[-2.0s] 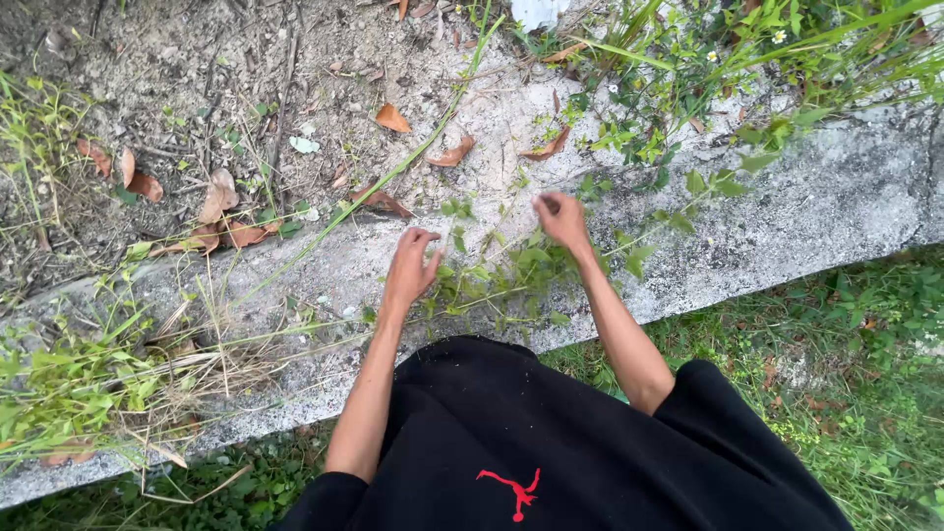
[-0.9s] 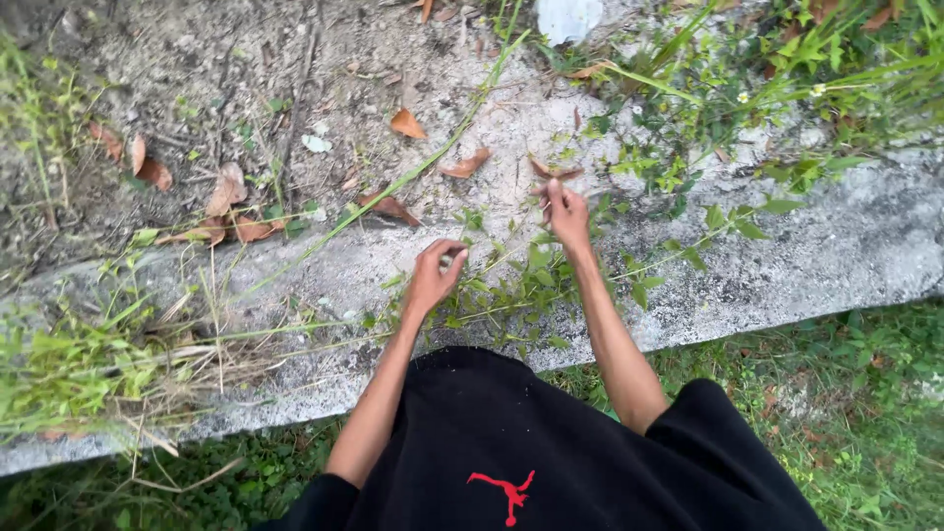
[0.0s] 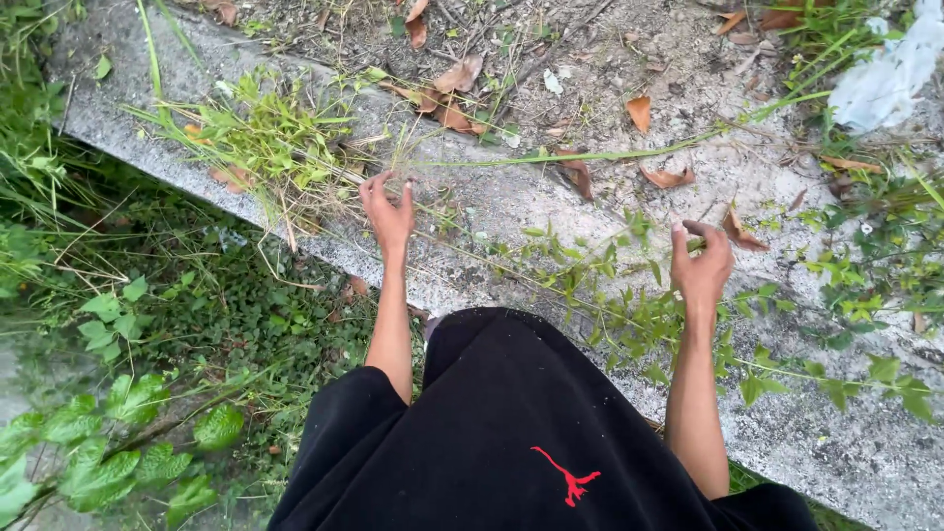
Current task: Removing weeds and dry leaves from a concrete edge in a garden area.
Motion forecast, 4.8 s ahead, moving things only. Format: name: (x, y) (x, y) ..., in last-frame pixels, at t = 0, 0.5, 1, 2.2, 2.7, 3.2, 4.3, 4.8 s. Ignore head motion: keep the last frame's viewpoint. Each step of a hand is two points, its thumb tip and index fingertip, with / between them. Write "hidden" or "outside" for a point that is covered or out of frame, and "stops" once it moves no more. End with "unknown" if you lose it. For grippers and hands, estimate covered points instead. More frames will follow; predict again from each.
left hand: (406, 187)/(392, 174) (599, 211)/(603, 203) (620, 220)/(623, 214) (379, 210)/(373, 207) (658, 228)/(660, 224) (638, 234)/(641, 231) (611, 225)/(613, 221) (575, 220)/(577, 218)
right hand: (678, 229)/(688, 224) (772, 220)/(775, 224) (784, 208)/(777, 208) (497, 203)/(489, 201) (763, 216)/(760, 218) (798, 218)/(791, 225) (762, 205)/(762, 205) (800, 213)/(804, 222)

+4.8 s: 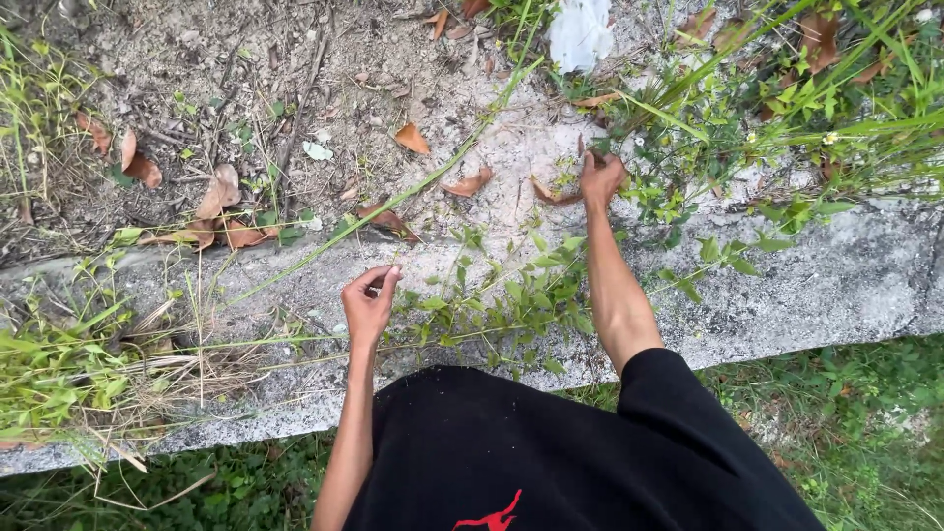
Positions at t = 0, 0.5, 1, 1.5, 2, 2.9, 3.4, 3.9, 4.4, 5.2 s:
left hand: (396, 271)/(398, 267) (393, 277)/(396, 273) (200, 380)/(207, 373) (139, 397)/(112, 403) (377, 278)/(377, 269) (435, 264)/(438, 259) (471, 253)/(475, 246) (437, 232)/(442, 230) (399, 267)/(402, 262) (483, 252)/(488, 247)
right hand: (590, 151)/(598, 157) (551, 175)/(547, 173) (272, 291)/(274, 294) (166, 351)/(171, 344) (440, 203)/(434, 202) (549, 177)/(553, 177) (510, 227)/(507, 226) (545, 173)/(572, 163) (552, 171)/(553, 170) (481, 236)/(473, 235)

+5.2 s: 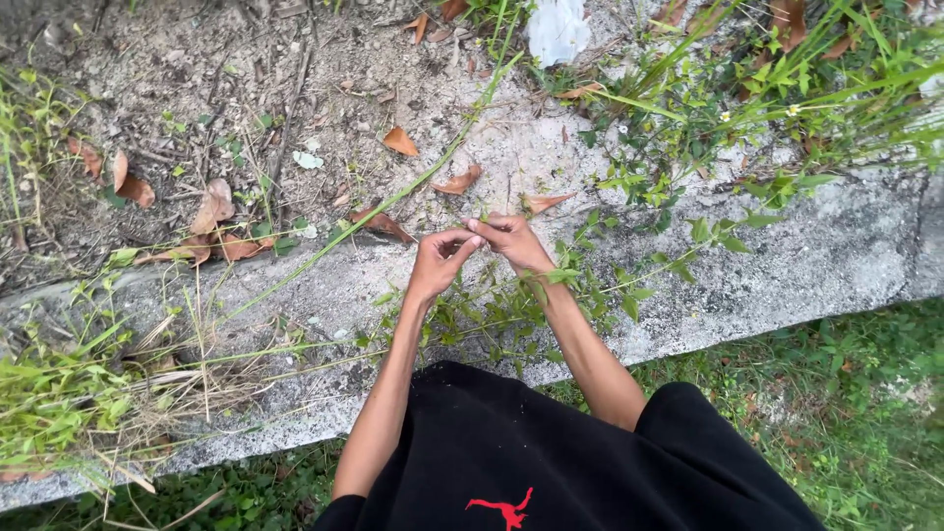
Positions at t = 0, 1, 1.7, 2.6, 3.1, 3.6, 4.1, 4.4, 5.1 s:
left hand: (477, 242)/(481, 238) (477, 234)/(479, 229) (459, 234)/(462, 230) (482, 235)/(481, 230) (382, 303)/(385, 297) (153, 443)/(146, 436) (202, 376)/(154, 369) (299, 286)/(267, 277) (486, 214)/(491, 208)
right hand: (474, 227)/(466, 227) (515, 210)/(513, 207) (581, 178)/(587, 189) (507, 220)/(495, 231) (376, 293)/(385, 297) (252, 408)/(246, 396) (363, 288)/(362, 281) (507, 219)/(502, 221) (608, 171)/(628, 165)

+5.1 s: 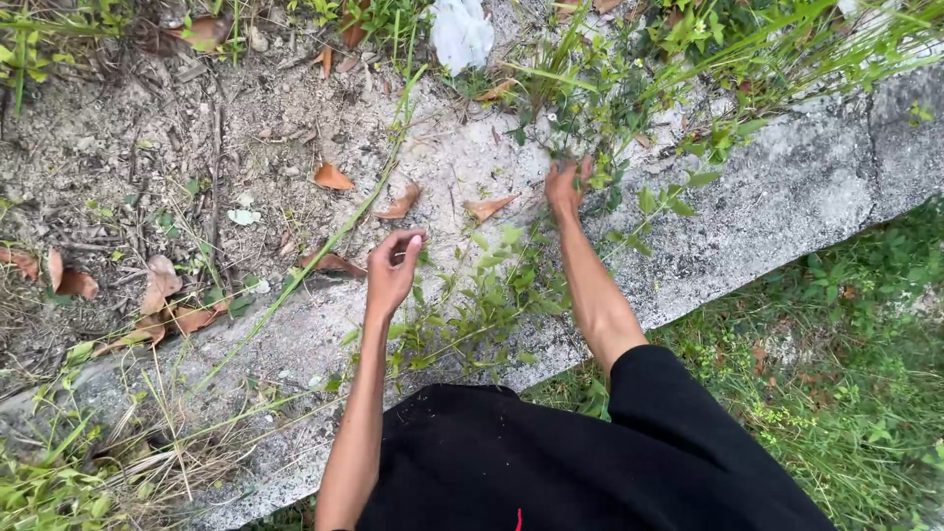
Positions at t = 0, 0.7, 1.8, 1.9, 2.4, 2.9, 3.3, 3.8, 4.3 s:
curled narrow brown leaf: (488, 207) (488, 193) (238, 433) (208, 462) (183, 436) stops
dark green leafy weed clump: (581, 159) (493, 231) (155, 490) outside outside hidden hidden hidden hidden
left hand: (418, 240)/(423, 233) (431, 269)/(435, 258) (156, 478)/(150, 469) outside outside (322, 224)/(308, 207) (346, 166)/(337, 154) (337, 186)/(332, 176) (366, 187)/(367, 178)
right hand: (555, 161)/(573, 152) (472, 263)/(471, 255) (280, 376)/(283, 371) (283, 381)/(286, 377) (305, 350)/(306, 350) (407, 176)/(406, 184) (420, 54)/(426, 49) (430, 32)/(434, 40) (388, 169)/(384, 173)

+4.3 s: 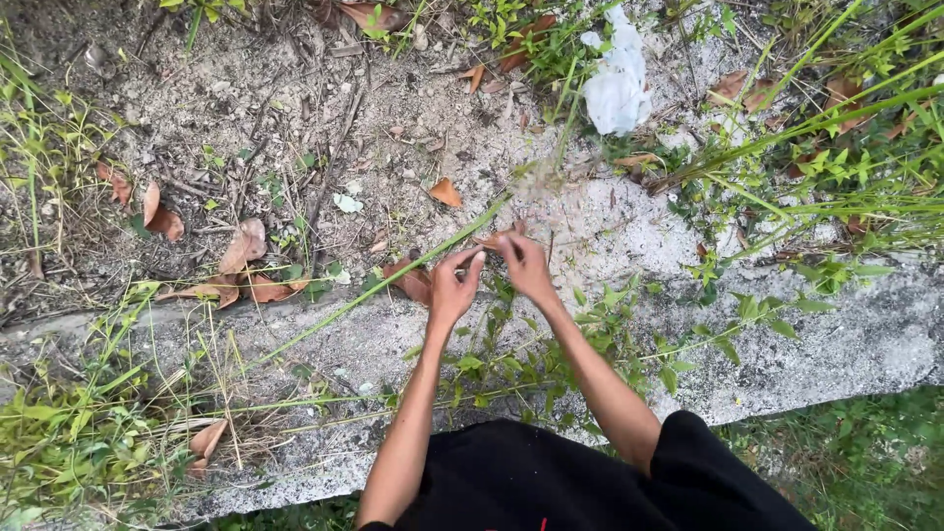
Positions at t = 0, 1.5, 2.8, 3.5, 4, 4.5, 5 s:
long green grass stalk: (435, 252) (413, 300) (432, 276) (388, 287) (350, 320) (289, 352) (341, 323)
tuft of long grass blades: (737, 192) (737, 192) (659, 315) hidden hidden hidden hidden
left hand: (482, 257)/(482, 246) (460, 265)/(468, 264) (467, 292)/(474, 290) (471, 297)/(478, 294) (204, 429)/(211, 420) outside/(41, 523) (118, 523)/outside
right hand: (503, 242)/(495, 243) (485, 254)/(485, 246) (629, 276)/(615, 281) (586, 288)/(604, 267) (477, 376)/(481, 360) (379, 462)/(379, 443) (357, 477)/(357, 456)

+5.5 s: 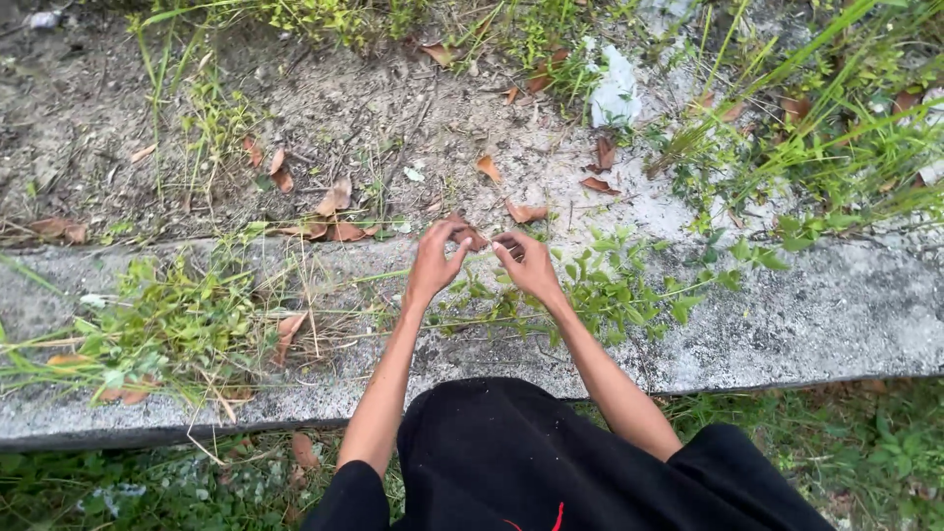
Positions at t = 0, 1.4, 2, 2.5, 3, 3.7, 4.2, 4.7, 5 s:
pointed reddish-brown leaf: (438, 55) (438, 55) (438, 55) (464, 33) (472, 42) stops
thin wispy weed stems: hidden hidden hidden (495, 23) (509, 78) (475, 102) (466, 115) (467, 119) (471, 111)
small yellow-green sprig: hidden hidden hidden hidden hidden (546, 28) (536, 44) (524, 61) (500, 112)
left hand: (468, 242)/(462, 227) (476, 133)/(476, 129) (466, 102)/(465, 97) (440, 125)/(441, 123) (452, 137)/(453, 137) (482, 119)/(484, 115) (471, 132)/(472, 130) (473, 135)/(474, 132) (473, 124)/(473, 122)
right hand: (494, 248)/(493, 241) (519, 55)/(525, 50) (460, 83)/(454, 89) (470, 52)/(471, 49) (506, 102)/(505, 105) (530, 61)/(532, 62) (530, 40)/(537, 37) (522, 60)/(518, 61) (487, 115)/(487, 120)

